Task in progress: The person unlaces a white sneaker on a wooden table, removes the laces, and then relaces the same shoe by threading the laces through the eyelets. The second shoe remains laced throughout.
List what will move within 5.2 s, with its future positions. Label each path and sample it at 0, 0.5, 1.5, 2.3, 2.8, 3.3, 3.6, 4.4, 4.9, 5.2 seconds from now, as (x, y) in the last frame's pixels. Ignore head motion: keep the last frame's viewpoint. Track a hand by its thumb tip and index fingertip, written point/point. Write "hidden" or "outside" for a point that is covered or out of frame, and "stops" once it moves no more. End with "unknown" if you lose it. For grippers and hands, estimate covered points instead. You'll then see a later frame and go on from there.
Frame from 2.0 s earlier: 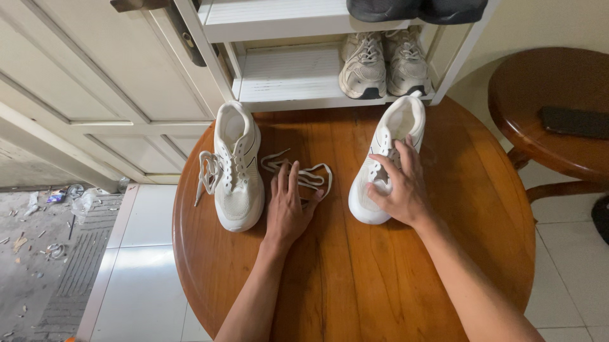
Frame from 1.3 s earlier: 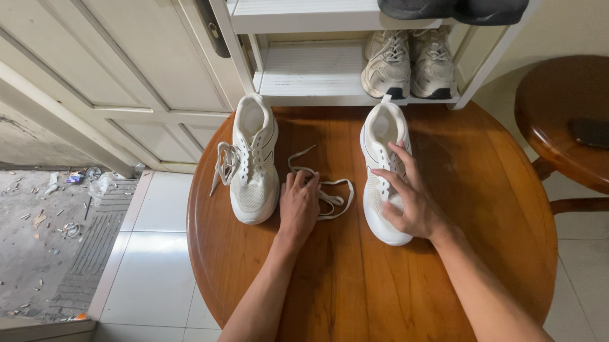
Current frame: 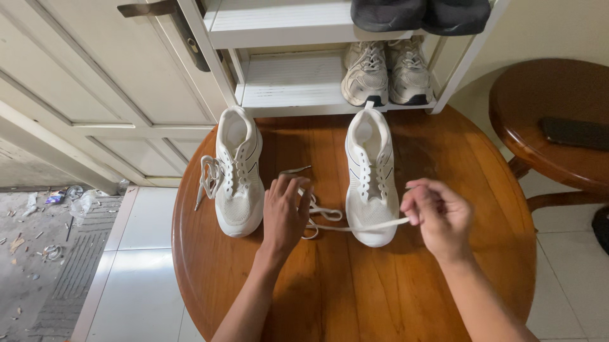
white sneaker: (371, 176) (371, 176) (342, 181) stops
white shoelace: (328, 220) (337, 234) (329, 257) (381, 240) (378, 239) (376, 240) (376, 241) (374, 241) (314, 237) (307, 220)
left hand: (309, 190)/(307, 183) (295, 183)/(296, 177) (337, 202)/(332, 198) (347, 207)/(353, 197) (350, 204)/(353, 199) (350, 205)/(354, 197) (351, 205)/(354, 197) (343, 204)/(346, 196) (318, 188)/(319, 182) (287, 173)/(288, 170)
right hand: (420, 192)/(409, 190) (454, 166)/(444, 168) (362, 193)/(365, 190) (503, 150)/(498, 147) (394, 187)/(394, 185) (370, 206)/(373, 201) (366, 207)/(367, 200) (349, 218)/(352, 184) stops

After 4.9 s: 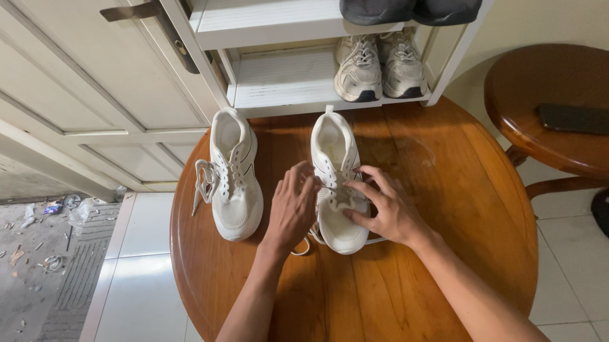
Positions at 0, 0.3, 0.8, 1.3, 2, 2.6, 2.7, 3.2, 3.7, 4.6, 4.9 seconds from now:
white shoelace: (312, 237) (305, 220) (378, 232) (360, 249) (307, 219) (333, 212) (335, 211) (352, 229) (346, 228) (317, 218) (321, 223)
left hand: (314, 188)/(315, 182) (283, 174)/(283, 171) (334, 197)/(339, 168) (341, 207)/(344, 191) (287, 173)/(285, 176) (338, 207)/(330, 188) (343, 211)/(336, 190) (346, 202)/(344, 193) (333, 197)/(334, 187) (283, 174)/(281, 172) (327, 194)/(326, 179)
right hand: (346, 218)/(348, 184) (346, 217)/(348, 185) (375, 218)/(374, 201) (360, 226)/(356, 217) (345, 232)/(354, 190) (361, 224)/(361, 198) (367, 224)/(363, 200) (365, 216)/(360, 195) (353, 231)/(365, 178) (354, 237)/(351, 177) (354, 237)/(351, 177)

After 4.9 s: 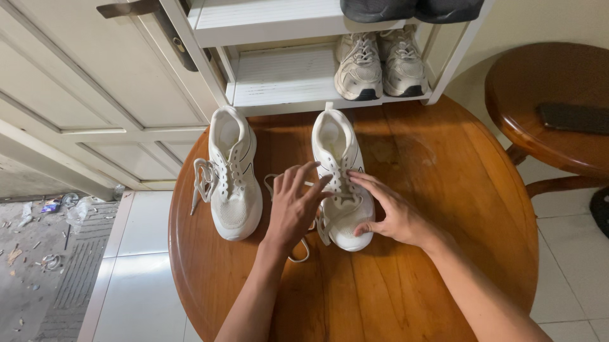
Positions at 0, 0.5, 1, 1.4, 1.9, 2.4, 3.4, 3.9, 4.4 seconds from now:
white shoelace: (321, 222) (320, 220) (320, 214) (358, 194) (375, 185) (397, 176) (429, 181) (354, 198) (350, 198)
left hand: (327, 193)/(326, 178) (317, 194)/(318, 188) (321, 188)/(318, 184) (365, 226)/(359, 189) (363, 235)/(352, 172) (361, 237)/(348, 173) (365, 220)/(358, 190) (358, 213)/(350, 198) (357, 213)/(346, 200)
right hand: (354, 237)/(351, 176) (354, 236)/(350, 177) (353, 230)/(350, 179) (368, 202)/(364, 189) (409, 178)/(407, 176) (490, 145)/(478, 153) (377, 205)/(366, 186) (360, 219)/(346, 205) (355, 221)/(347, 204)

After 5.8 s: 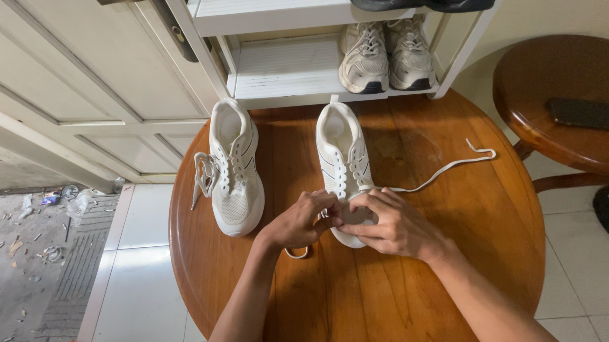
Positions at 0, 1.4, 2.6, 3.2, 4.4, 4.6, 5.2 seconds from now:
white shoelace: (373, 189) (370, 190) (362, 192) (356, 197) (360, 190) (361, 190) (366, 191)
left hand: (338, 222)/(334, 219) (341, 233)/(339, 229) (323, 210)/(315, 200) (302, 180)/(297, 182) (342, 202)/(342, 196) (332, 189)/(331, 186) (345, 214)/(351, 198)
right hand: (356, 241)/(342, 231) (359, 246)/(350, 240) (351, 226)/(343, 209) (353, 228)/(354, 216) (361, 212)/(361, 177) (372, 203)/(374, 173) (362, 220)/(352, 208)

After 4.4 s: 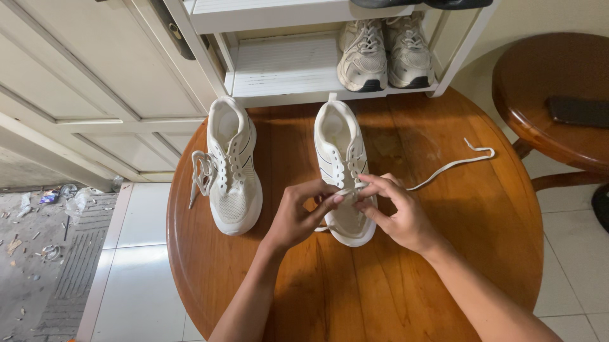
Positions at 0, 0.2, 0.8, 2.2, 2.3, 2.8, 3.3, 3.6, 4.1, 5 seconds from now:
left hand: (341, 200)/(341, 194) (331, 188)/(330, 185) (344, 212)/(351, 196) (338, 234)/(344, 230) (336, 237)/(343, 232) (332, 247)/(341, 240) (336, 245)/(337, 237) (337, 231)/(335, 230) (336, 212)/(331, 214) (339, 208)/(338, 200)
right hand: (360, 210)/(360, 176) (371, 202)/(373, 171) (361, 218)/(351, 207) (355, 242)/(343, 245) (355, 244)/(344, 248) (353, 257)/(340, 256) (356, 253)/(340, 251) (357, 248)/(341, 248) (360, 227)/(345, 223) (357, 216)/(341, 204)

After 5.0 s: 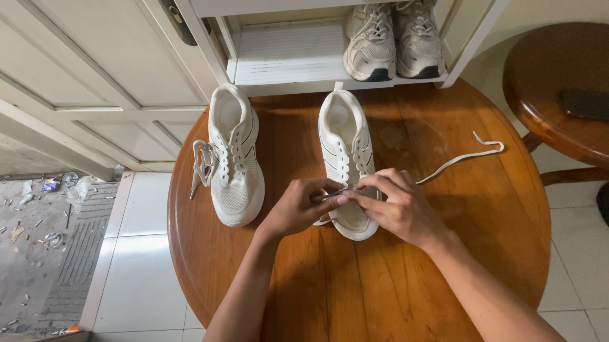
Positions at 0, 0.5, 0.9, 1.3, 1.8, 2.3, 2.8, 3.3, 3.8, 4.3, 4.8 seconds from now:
white shoelace: (364, 182) (359, 178) (360, 178) (359, 178) (358, 177) (359, 177) (370, 180) (371, 173) (379, 176) (381, 181) (392, 177)
left hand: (343, 200)/(342, 193) (329, 189)/(331, 182) (336, 191)/(332, 187) (338, 189)/(332, 189) (330, 199)/(331, 190) (343, 186)/(338, 184) (343, 189)/(339, 181) (346, 195)/(348, 176) (346, 194)/(350, 177) (352, 195)/(358, 174) (345, 188)/(346, 181)
right hand: (361, 209)/(346, 197) (355, 193)/(354, 183) (354, 193)/(349, 181) (354, 193)/(347, 180) (355, 193)/(349, 181) (354, 194)/(350, 181) (352, 195)/(347, 183) (354, 192)/(356, 182) (395, 163)/(404, 163) (371, 186)/(377, 181) (462, 142)/(480, 121)

